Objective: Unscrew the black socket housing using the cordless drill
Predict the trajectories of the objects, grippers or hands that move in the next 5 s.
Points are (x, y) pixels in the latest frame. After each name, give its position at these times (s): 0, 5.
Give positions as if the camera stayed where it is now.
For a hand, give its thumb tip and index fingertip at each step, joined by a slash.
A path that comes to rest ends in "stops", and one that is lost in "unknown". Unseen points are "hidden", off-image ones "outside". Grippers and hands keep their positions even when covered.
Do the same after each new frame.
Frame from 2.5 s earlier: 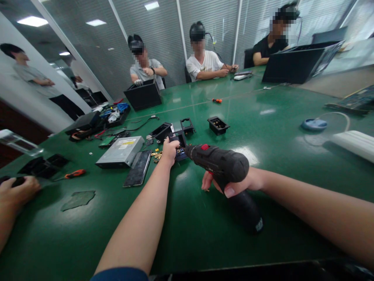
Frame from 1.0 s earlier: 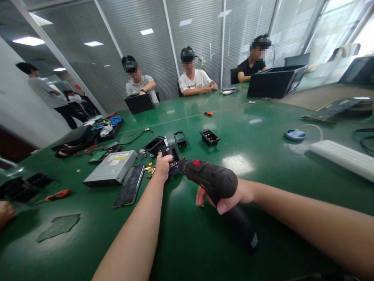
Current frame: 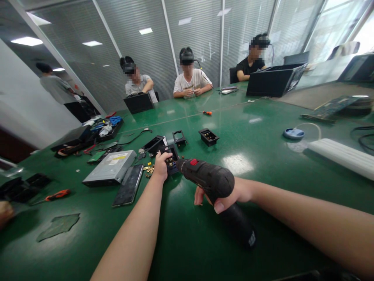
left hand: (171, 153)/(169, 152) (159, 140)/(172, 146)

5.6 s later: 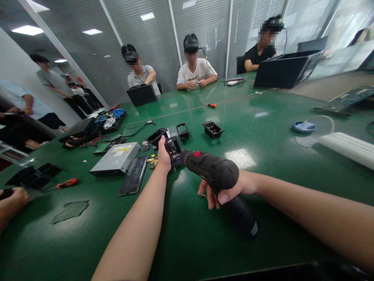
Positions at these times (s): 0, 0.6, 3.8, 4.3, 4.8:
black cordless drill: (221, 176) (222, 176) (223, 168) (222, 177) (224, 177)
right hand: (218, 210)/(200, 196) (218, 209)/(200, 195) (215, 195)/(204, 185) (218, 210)/(197, 193) (223, 213)/(216, 196)

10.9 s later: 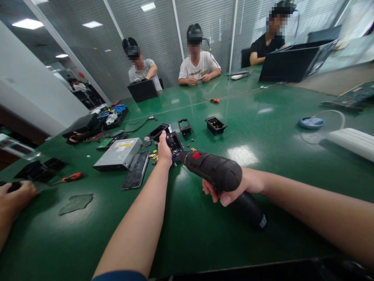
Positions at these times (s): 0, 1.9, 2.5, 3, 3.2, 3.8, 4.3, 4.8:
right hand: (222, 217)/(213, 194) (227, 210)/(217, 190) (225, 215)/(217, 192) stops

